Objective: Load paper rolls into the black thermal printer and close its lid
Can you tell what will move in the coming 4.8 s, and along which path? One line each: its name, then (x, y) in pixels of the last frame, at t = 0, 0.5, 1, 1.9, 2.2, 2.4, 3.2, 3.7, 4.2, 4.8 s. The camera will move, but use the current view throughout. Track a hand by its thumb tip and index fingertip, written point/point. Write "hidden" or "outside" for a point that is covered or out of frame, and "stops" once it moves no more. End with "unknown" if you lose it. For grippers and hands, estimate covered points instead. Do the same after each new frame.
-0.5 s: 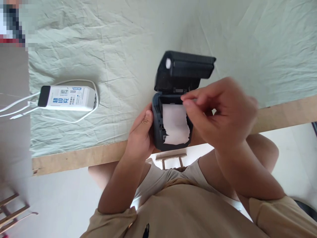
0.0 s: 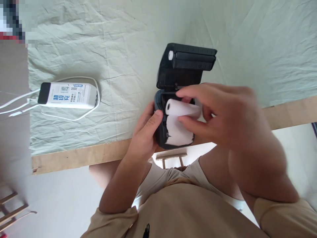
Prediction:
white paper roll with narrow core: (182, 110) (256, 82) (235, 78) stops
white paper roll with wide black core: (210, 90) (210, 90) (210, 90) (211, 96) (210, 98) (211, 103) (209, 101) (202, 99) (191, 102) (185, 107)
left hand: (162, 102)/(171, 102) (159, 102)/(169, 100) (160, 103)/(168, 103) (161, 102)/(168, 105) (161, 103)/(168, 105) (159, 105)/(167, 104) (158, 106)/(168, 104) (160, 106)/(170, 102) (168, 108)/(172, 99) (169, 110)/(171, 100)
right hand: (184, 114)/(178, 107) (227, 87)/(237, 82) (227, 92)/(233, 78) (201, 105)/(210, 78) (200, 103)/(205, 82) (200, 102)/(203, 85) (203, 107)/(198, 87) (202, 108)/(192, 89) (186, 106)/(182, 107) (183, 109)/(190, 114)

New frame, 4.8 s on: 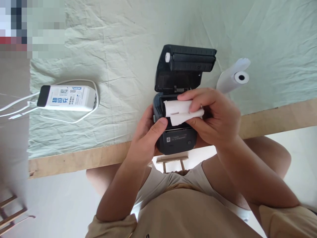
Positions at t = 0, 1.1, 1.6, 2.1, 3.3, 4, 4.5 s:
black thermal printer: (175, 110) (177, 121) (179, 120) (174, 117) (175, 109) (172, 109) (172, 109)
white paper roll with wide black core: (182, 110) (183, 140) (182, 140) (177, 135) (274, 82) (204, 101) (206, 100)
left hand: (167, 113)/(170, 103) (185, 134)/(171, 107) (164, 110)/(171, 101) (152, 104)/(163, 116) (156, 104)/(164, 110) (148, 104)/(162, 111) (147, 102)/(165, 107)
right hand: (181, 112)/(188, 117) (195, 121)/(187, 94) (188, 123)/(187, 94) unknown

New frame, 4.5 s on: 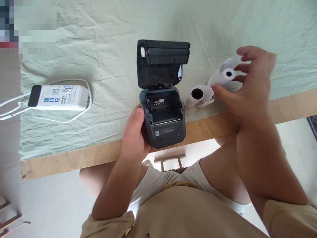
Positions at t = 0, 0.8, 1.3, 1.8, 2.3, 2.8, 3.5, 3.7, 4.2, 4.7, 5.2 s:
black thermal printer: (163, 106) (163, 105) (163, 106) (164, 106) (164, 107) (165, 107) (167, 107) (166, 108) (167, 106) (167, 116) (166, 118)
white paper roll with narrow core: (223, 77) (219, 79) (221, 80) (291, 57) (172, 107) (166, 111) (165, 120) (166, 121) (169, 122) (173, 136) (174, 138)
left hand: (137, 99)/(156, 104) (139, 101)/(155, 104) (144, 101)/(157, 102) (148, 104)/(156, 106) (149, 105)/(157, 106) (149, 106)/(162, 107) (150, 106)/(160, 110) (164, 116)/(158, 107) (171, 126)/(152, 97) (171, 126)/(151, 95) (161, 116)/(160, 105)
right hand: (207, 89)/(230, 54) (209, 92)/(215, 69) (214, 93)/(217, 64) (273, 65)/(281, 38) (174, 105)/(162, 107) (172, 108)/(166, 113) (171, 125)/(174, 140) (169, 130)/(171, 144) (209, 100)/(201, 95) (170, 122)/(176, 104) (173, 118)/(198, 127)

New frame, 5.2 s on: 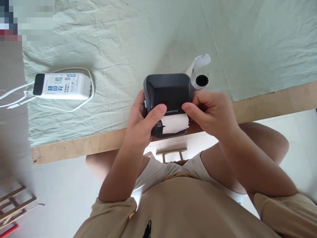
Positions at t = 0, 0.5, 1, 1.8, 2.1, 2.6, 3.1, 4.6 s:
black thermal printer: (167, 106) (164, 103) (172, 103) (167, 94) stops
white paper roll with narrow core: (175, 124) (172, 119) (174, 118) (284, 46) (249, 67) (234, 62) stops
white paper roll with wide black core: (199, 81) (199, 81) (199, 81) (199, 81) (199, 81) (199, 81) (199, 87) (174, 91)
left hand: (163, 102)/(162, 92) (142, 86)/(155, 93) (148, 88)/(159, 96) (152, 89)/(158, 95) (150, 90)/(157, 95) (142, 86)/(157, 94) (144, 93)/(160, 92) (162, 101)/(160, 89)
right hand: (175, 105)/(200, 116) (179, 106)/(200, 116) (190, 98)/(224, 115) (203, 77)/(206, 74) (220, 72)/(226, 69) (195, 94)/(198, 70) (195, 96)/(190, 81) (180, 96)/(172, 96)

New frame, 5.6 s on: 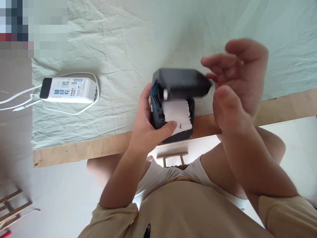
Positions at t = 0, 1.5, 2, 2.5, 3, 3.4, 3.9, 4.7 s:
black thermal printer: (174, 106) (173, 101) stops
white paper roll with narrow core: (238, 68) (238, 68) (238, 68) (238, 68) (238, 68) (232, 71) (263, 53) (172, 101)
white paper roll with wide black core: (177, 114) (173, 104) (177, 106) (219, 94) (204, 91) stops
left hand: (179, 119)/(154, 85) (150, 93)/(161, 95) (157, 95)/(166, 96) (159, 96)/(167, 96) (153, 95)/(165, 96) (154, 94)/(164, 97) (160, 96)/(166, 97) (172, 109)/(168, 99)

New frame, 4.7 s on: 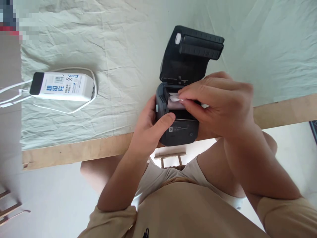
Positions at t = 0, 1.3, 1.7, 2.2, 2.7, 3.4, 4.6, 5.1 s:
black thermal printer: (178, 100) (180, 99) (179, 111) (179, 112) (177, 111) (180, 112) (178, 98) (178, 97)
white paper roll with narrow core: (177, 102) (182, 114) (184, 127) (182, 128) (181, 128) (181, 128) hidden (244, 82)
left hand: (177, 110)/(172, 99) (185, 125)/(160, 83) (184, 124)/(159, 85) (176, 104)/(175, 96) (154, 95)/(168, 98) (155, 93)/(165, 110) (159, 86)/(169, 105) (152, 88)/(168, 101)
right hand: (188, 94)/(183, 106) (211, 95)/(230, 55) (212, 102)/(216, 118) (184, 114)/(213, 126) (191, 110)/(211, 127) (195, 117)/(220, 124) unknown

